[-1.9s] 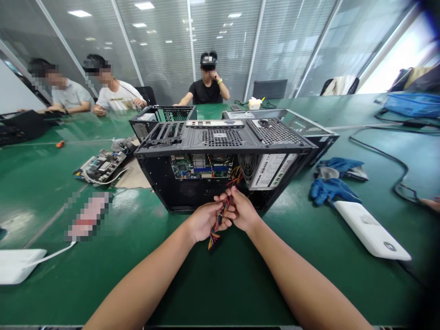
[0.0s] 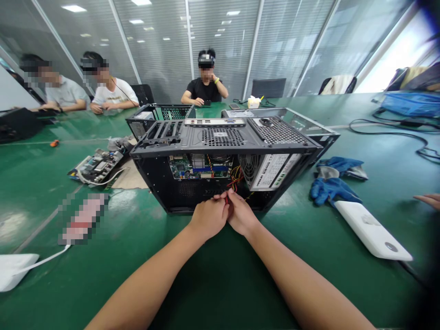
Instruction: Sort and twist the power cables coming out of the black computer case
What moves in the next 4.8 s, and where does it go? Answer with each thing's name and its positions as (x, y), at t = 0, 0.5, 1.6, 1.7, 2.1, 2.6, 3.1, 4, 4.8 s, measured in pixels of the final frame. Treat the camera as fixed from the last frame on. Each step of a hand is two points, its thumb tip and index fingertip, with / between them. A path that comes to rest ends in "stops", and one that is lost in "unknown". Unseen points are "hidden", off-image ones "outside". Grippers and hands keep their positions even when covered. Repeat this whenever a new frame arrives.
multicolored power cable bundle: (228, 199) (228, 199) (228, 199) (228, 198) (229, 198) (229, 199) (229, 200) (227, 209) (223, 212)
left hand: (227, 207)/(225, 209) (228, 207)/(226, 210) (229, 205)/(227, 214) (229, 204)/(228, 213) (228, 206)/(227, 214) (227, 206)/(224, 214) (225, 207)/(221, 208) (229, 204)/(236, 207) (231, 201)/(230, 207)
right hand: (229, 189)/(224, 196) (227, 191)/(223, 196) (233, 185)/(230, 191) (233, 185)/(230, 191) (237, 180)/(231, 190) (234, 183)/(229, 190) (230, 183)/(230, 191) (232, 184)/(233, 192) (234, 182)/(232, 191)

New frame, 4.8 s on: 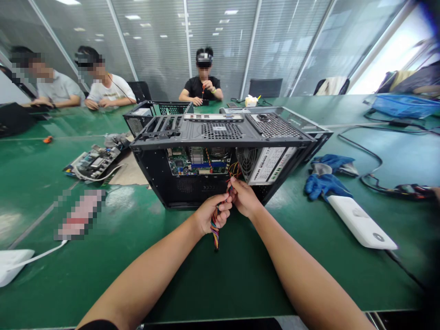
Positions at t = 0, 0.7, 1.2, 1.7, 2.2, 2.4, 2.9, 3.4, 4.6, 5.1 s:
multicolored power cable bundle: (221, 206) (229, 193) stops

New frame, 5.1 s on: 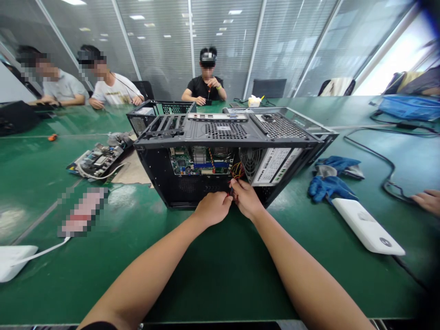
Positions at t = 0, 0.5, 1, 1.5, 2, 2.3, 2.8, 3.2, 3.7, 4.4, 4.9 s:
multicolored power cable bundle: (230, 192) (227, 199) (229, 193) (231, 193) (226, 199) (225, 202) (232, 192) (227, 197) (225, 203) (232, 193) (232, 191)
left hand: (230, 198)/(228, 206) (231, 196)/(234, 198) (229, 198)/(231, 203) (231, 195)/(232, 199) (226, 192)/(231, 197) (230, 193)/(234, 197) (233, 193)/(235, 198) (228, 192)/(236, 196) (232, 193)/(236, 196) (231, 192)/(237, 198) (233, 192)/(232, 201)

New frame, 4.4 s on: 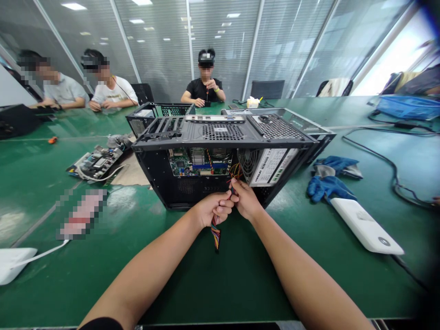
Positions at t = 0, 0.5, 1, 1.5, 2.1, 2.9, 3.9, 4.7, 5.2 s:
left hand: (230, 193)/(235, 199) (231, 193)/(231, 201) (230, 193)/(233, 203) (231, 194)/(232, 205) (230, 194)/(233, 205) (228, 195)/(228, 204) (227, 195)/(224, 200) stops

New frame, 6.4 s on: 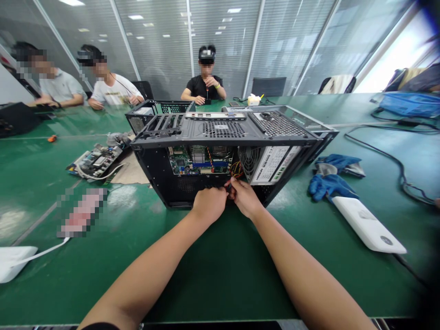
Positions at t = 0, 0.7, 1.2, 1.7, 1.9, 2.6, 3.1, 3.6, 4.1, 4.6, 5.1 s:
multicolored power cable bundle: (228, 188) (228, 189) (222, 199) (229, 189) (228, 189) (228, 188) (226, 187) (222, 181) (218, 179) stops
left hand: (225, 194)/(220, 196) (228, 193)/(227, 202) (226, 189)/(232, 194) (230, 192)/(232, 199) (229, 193)/(230, 201) (226, 192)/(226, 201) (224, 191)/(222, 195) (218, 185)/(215, 186) (210, 185)/(214, 179) (208, 185)/(212, 180) (207, 184)/(210, 182)
right hand: (231, 177)/(228, 185) (231, 178)/(229, 186) (230, 178)/(229, 186) (231, 177)/(229, 186) (231, 177)/(229, 186) (230, 178)/(230, 187) (228, 179)/(232, 189) (227, 180)/(226, 188) (222, 188)/(221, 194) (220, 193)/(224, 196) (226, 191)/(234, 192)

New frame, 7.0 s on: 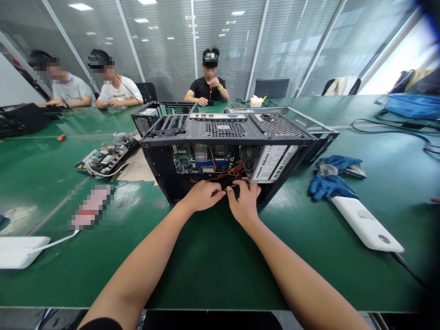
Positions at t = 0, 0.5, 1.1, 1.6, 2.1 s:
left hand: (224, 193)/(219, 198) (220, 196)/(223, 199) (210, 208)/(211, 205) (209, 209)/(206, 204) (210, 208)/(206, 211)
right hand: (230, 188)/(234, 183) (223, 193)/(221, 203) (217, 197)/(222, 207) (215, 199)/(217, 208) (212, 202)/(216, 208)

